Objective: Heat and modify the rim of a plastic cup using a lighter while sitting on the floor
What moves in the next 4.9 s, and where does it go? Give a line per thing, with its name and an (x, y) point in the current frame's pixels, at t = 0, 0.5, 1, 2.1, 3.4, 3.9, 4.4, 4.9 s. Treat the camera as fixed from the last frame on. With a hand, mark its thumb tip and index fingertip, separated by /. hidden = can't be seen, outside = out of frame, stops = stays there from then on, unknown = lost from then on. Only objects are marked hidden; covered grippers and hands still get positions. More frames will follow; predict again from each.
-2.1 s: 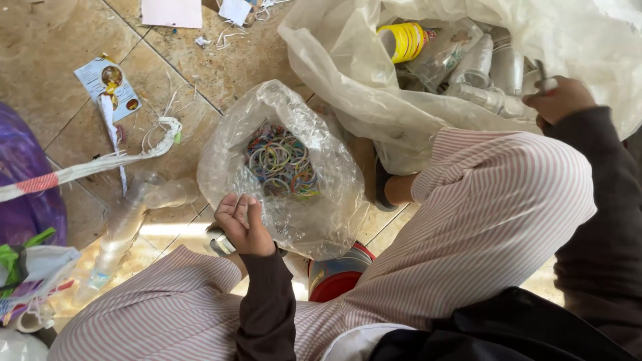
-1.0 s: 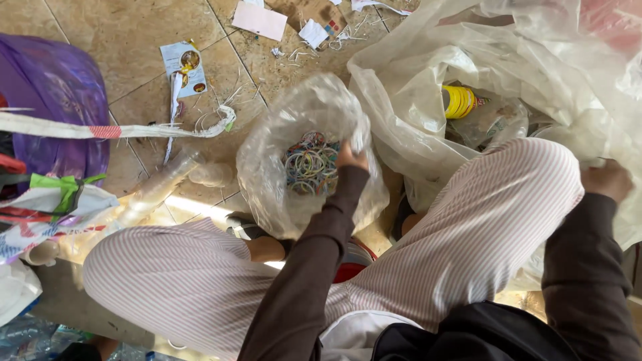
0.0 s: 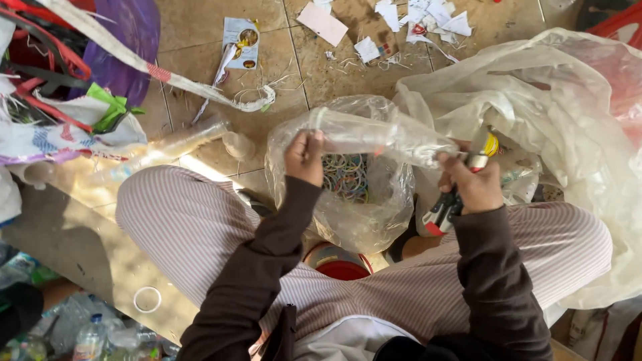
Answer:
clear plastic cup with orange rim: (413, 143) (407, 146) (385, 142) (394, 179) (379, 166) (375, 166) (348, 158) (343, 153)
clear plastic cup: (346, 132) (350, 150) (379, 182) (534, 174) (538, 178) stops
red, white and black utility knife: (459, 186) (444, 198) (421, 199) (491, 196) (404, 203) (407, 193) (396, 207) (383, 186)
left hand: (326, 135)/(332, 144) (326, 157)/(338, 153) (386, 168)/(364, 170) (400, 210)/(383, 152) (364, 178)/(363, 152) (368, 176)/(347, 166) (364, 169)/(355, 169) (363, 167)/(356, 167)
right hand: (443, 158)/(446, 147) (444, 159)/(441, 150) (390, 194)/(411, 153) (524, 175)/(523, 179) (389, 178)/(395, 186) (393, 174)/(398, 173) (394, 174)/(388, 181) (377, 188)/(381, 181)

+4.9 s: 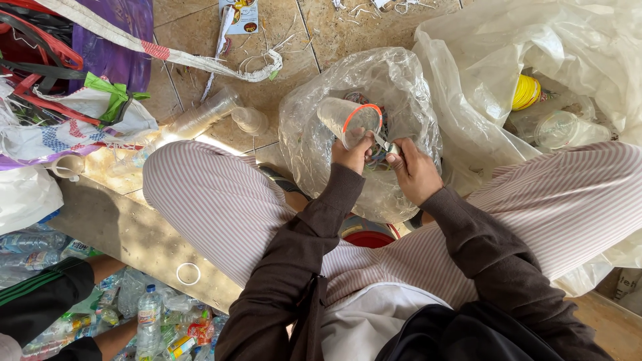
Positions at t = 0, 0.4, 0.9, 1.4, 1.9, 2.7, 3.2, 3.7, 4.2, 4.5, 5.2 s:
clear plastic cup with orange rim: (350, 120) (353, 124) (351, 131) (367, 129) (377, 152) (366, 166) (365, 167) (373, 167) (371, 170) (364, 169) (369, 163)
red, white and black utility knife: (395, 152) (405, 159) (408, 160) (400, 144) (418, 139) (429, 160) (428, 164) (430, 171) (432, 175) (438, 172) (443, 175)
left hand: (373, 134)/(366, 133) (374, 139)/(365, 133) (373, 147)/(364, 142) (370, 145)/(344, 144) (375, 132)/(372, 138) (366, 131)/(360, 137) (370, 131)/(364, 137) (374, 137)/(366, 143) (367, 135)/(364, 141) (371, 137)/(364, 143) (381, 148)/(373, 154)
right hand: (388, 155)/(393, 147) (383, 158)/(394, 144) (379, 160)/(390, 144) (384, 149)/(389, 125) (408, 137)/(413, 127) (399, 154)/(401, 142) (397, 158)/(405, 147) (400, 158)/(406, 155) (397, 164)/(407, 155) (398, 166)/(405, 154) (401, 159)/(408, 155)

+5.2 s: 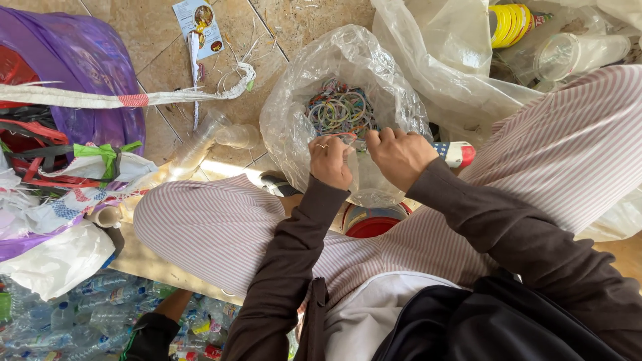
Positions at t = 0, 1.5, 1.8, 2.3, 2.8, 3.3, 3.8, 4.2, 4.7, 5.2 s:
clear plastic cup with orange rim: (344, 160) (336, 138) (339, 131) (335, 131) (349, 127) (321, 123) (337, 131) (340, 128) (343, 146) (347, 155)
red, white and black utility knife: (421, 149) (397, 140) (376, 133) (378, 134) (385, 126) (379, 150) (391, 141) (391, 143) (380, 142) (388, 141)
left hand: (351, 143)/(345, 150) (350, 145)/(350, 155) (355, 146)/(352, 153) (351, 144)/(354, 148) (356, 144)/(335, 137) (342, 133)/(335, 132) (358, 143)/(349, 141) (351, 138)/(307, 120) (351, 138)/(347, 129) (346, 138)/(342, 136)
right hand: (375, 147)/(380, 141) (364, 142)/(373, 122) (367, 138)/(368, 119) (373, 132)/(368, 133) (365, 137)/(372, 138) (357, 154)/(364, 138) (358, 150)/(372, 128) (366, 149)/(365, 116) (368, 153)/(364, 130) (370, 154)/(364, 130)

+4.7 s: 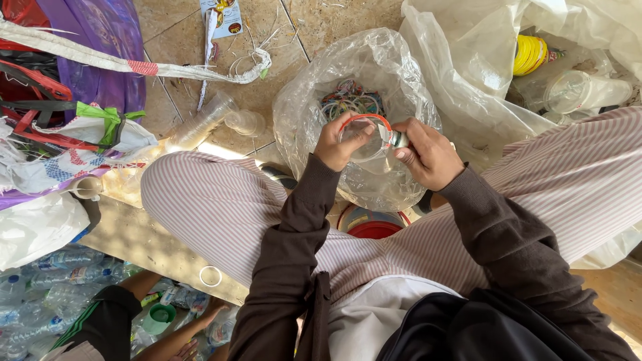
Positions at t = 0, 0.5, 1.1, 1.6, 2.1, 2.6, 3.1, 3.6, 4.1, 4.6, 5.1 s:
clear plastic cup with orange rim: (365, 142) (370, 151) (366, 153) (366, 158) (366, 131) (358, 131) (362, 140) (365, 153) (369, 141) (357, 159) (364, 166)
red, white and black utility knife: (406, 143) (416, 143) (408, 152) (416, 152) (404, 141) (405, 141) (408, 147) (406, 151) (412, 138) (415, 150) (415, 155)
left hand: (375, 135)/(372, 126) (372, 135)/(369, 132) (366, 134)/(370, 136) (368, 149)/(370, 139) (390, 159)/(365, 109) (373, 154)/(357, 109) (372, 166)/(367, 129) (376, 185)/(374, 149) (390, 175)/(375, 128) (367, 180)/(370, 144) (374, 193)/(378, 154)
right hand: (394, 152)/(391, 130) (396, 153)/(392, 130) (397, 160)/(391, 127) (395, 161)/(389, 128) (393, 152)/(395, 127) (402, 147)/(395, 128) (404, 154)/(396, 135) (402, 157)/(391, 140) (407, 145)/(398, 126) (410, 154)/(396, 138) (407, 162)/(394, 142)

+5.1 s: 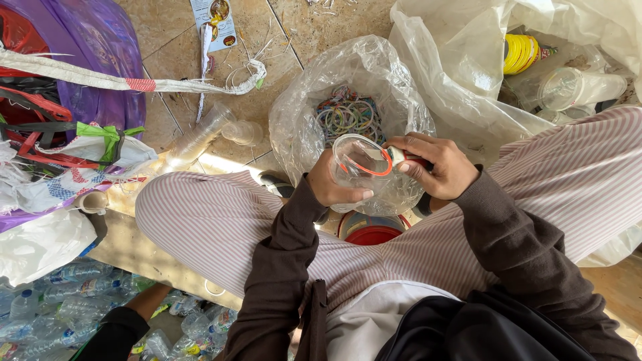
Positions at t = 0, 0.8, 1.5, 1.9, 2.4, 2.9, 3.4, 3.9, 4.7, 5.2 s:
clear plastic cup with orange rim: (357, 170) (348, 175) (355, 178) (366, 149) (354, 145) (351, 142) (351, 149) (353, 151) (346, 148) (352, 156)
red, white and black utility knife: (406, 157) (405, 158) (406, 156) (406, 146) (406, 139) (406, 147) stops
left hand: (368, 196)/(371, 158) (351, 206)/(367, 176) (344, 196)/(381, 168) (382, 182)/(368, 128) (349, 168)/(366, 136) (354, 180)/(354, 124) (352, 191)/(364, 137) (351, 196)/(366, 143) (346, 188)/(368, 147) (349, 197)/(372, 152)
right hand: (399, 164)/(385, 145) (402, 164)/(386, 147) (397, 161)/(378, 136) (398, 144)/(383, 119) (403, 139)/(389, 114) (400, 145)/(383, 120) (402, 153)/(385, 131) (402, 157)/(386, 139) (406, 145)/(384, 123) (400, 152)/(380, 130)

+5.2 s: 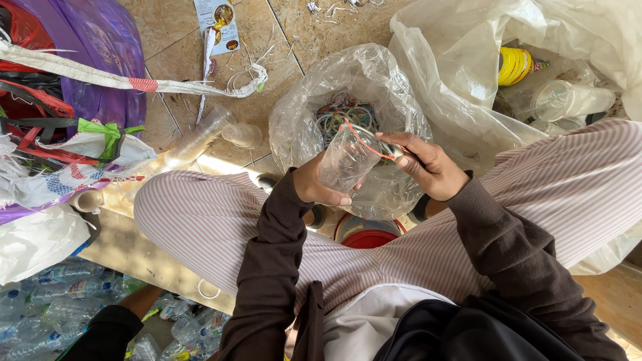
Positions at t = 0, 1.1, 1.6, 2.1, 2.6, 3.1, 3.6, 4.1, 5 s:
clear plastic cup with orange rim: (350, 158) (345, 164) (350, 167) (353, 172) (352, 172) (353, 173) (359, 158) stops
left hand: (346, 199)/(370, 155) (337, 191)/(367, 148) (340, 203)/(372, 161) (342, 210)/(372, 174) (337, 209)/(372, 172) (344, 203)/(376, 173) (353, 148)/(360, 148) (356, 144)/(354, 157) (358, 149)/(360, 154)

